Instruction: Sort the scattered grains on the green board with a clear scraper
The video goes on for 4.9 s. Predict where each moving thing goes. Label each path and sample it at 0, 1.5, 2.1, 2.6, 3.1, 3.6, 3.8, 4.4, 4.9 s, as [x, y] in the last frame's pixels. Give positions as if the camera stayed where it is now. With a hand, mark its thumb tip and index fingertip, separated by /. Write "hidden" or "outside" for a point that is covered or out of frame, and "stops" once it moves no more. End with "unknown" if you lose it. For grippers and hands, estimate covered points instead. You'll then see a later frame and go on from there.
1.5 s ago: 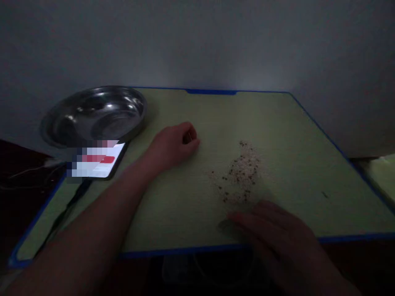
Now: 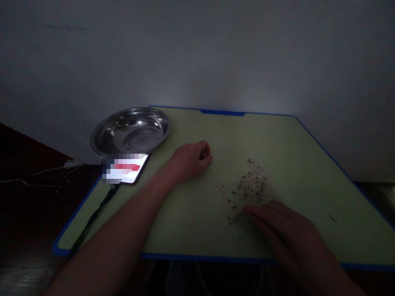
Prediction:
small fork-like scraper: [240, 215] [215, 247] [234, 219] [237, 208] [232, 223] [233, 239] [242, 225] [227, 214] [250, 198]
right hand: [258, 218]/[240, 213] [236, 245]/[215, 247] [255, 226]/[237, 217] [257, 212]/[240, 208] [251, 222]/[233, 220] [257, 234]/[234, 239] [259, 226]/[244, 223] [244, 222]/[229, 217] [263, 201]/[252, 199]

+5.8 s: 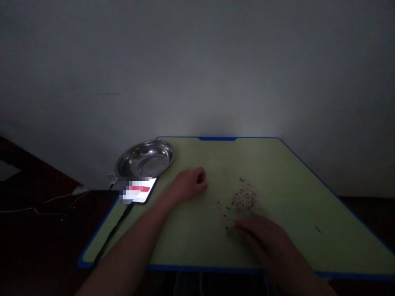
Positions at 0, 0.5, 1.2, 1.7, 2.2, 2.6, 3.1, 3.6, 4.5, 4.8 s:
small fork-like scraper: [233, 229] [233, 225] [235, 227] [232, 238] [231, 246] [239, 228] [232, 235] [230, 255] [254, 217] [257, 221]
right hand: [246, 230]/[234, 229] [244, 225]/[234, 224] [245, 227]/[236, 225] [242, 235]/[233, 237] [241, 244]/[232, 245] [249, 230]/[240, 227] [243, 232]/[233, 235] [240, 249]/[232, 257] [266, 218]/[258, 217] [269, 223]/[262, 222]

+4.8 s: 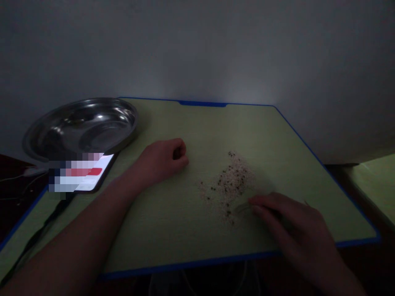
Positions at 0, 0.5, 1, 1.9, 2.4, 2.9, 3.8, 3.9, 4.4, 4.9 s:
small fork-like scraper: [244, 206] [241, 201] [231, 213] [241, 230] [246, 235] [241, 243] [225, 237] [230, 232] [228, 237] [221, 240]
right hand: [259, 208]/[251, 207] [253, 202]/[246, 200] [245, 213]/[236, 212] [259, 230]/[248, 229] [259, 237]/[249, 234] [255, 243]/[246, 243] [239, 238]/[228, 239] [245, 230]/[234, 231] [242, 235]/[231, 234] [235, 241]/[224, 241]

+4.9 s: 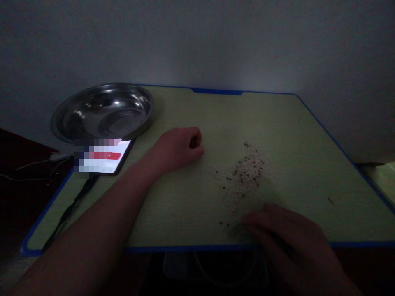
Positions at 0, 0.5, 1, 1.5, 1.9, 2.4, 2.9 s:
small fork-like scraper: [238, 227] [241, 215] [233, 228] [233, 232] [231, 235] [241, 209] [229, 209]
right hand: [253, 229]/[241, 228] [257, 215]/[246, 212] [252, 225]/[239, 225] [250, 231]/[238, 231] [246, 232]/[233, 233] [259, 210]/[246, 206] [245, 210]/[232, 210]

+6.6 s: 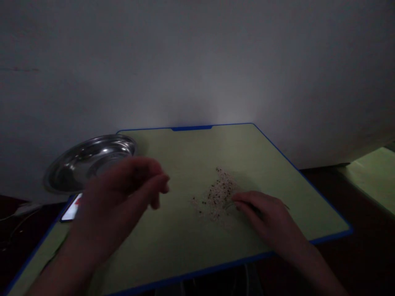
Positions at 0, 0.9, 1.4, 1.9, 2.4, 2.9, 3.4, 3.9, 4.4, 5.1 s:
small fork-like scraper: [231, 204] [232, 219] [232, 224] [233, 230] [223, 241] [211, 242] [224, 209] [203, 211] [203, 220] [183, 219]
right hand: [240, 201]/[231, 200] [244, 221]/[236, 220] [246, 224]/[236, 223] [244, 231]/[236, 231] [235, 239]/[226, 240] [221, 240]/[212, 241] [232, 210]/[225, 208] [213, 210]/[205, 211] [214, 218]/[204, 218] [190, 216]/[185, 221]

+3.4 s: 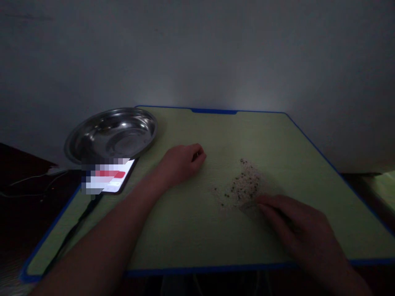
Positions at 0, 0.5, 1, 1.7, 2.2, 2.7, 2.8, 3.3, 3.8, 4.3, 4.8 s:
small fork-like scraper: [251, 205] [229, 203] [226, 212] [204, 207] [202, 244] [212, 245] [212, 231] [242, 191] [230, 192] [231, 206] [236, 219]
right hand: [262, 207]/[251, 203] [242, 205]/[231, 203] [240, 213]/[227, 211] [213, 206]/[206, 210] [211, 238]/[205, 246] [224, 240]/[213, 245] [224, 229]/[212, 231] [251, 191]/[242, 188] [240, 192]/[230, 192] [242, 203]/[232, 203] [246, 219]/[235, 219]

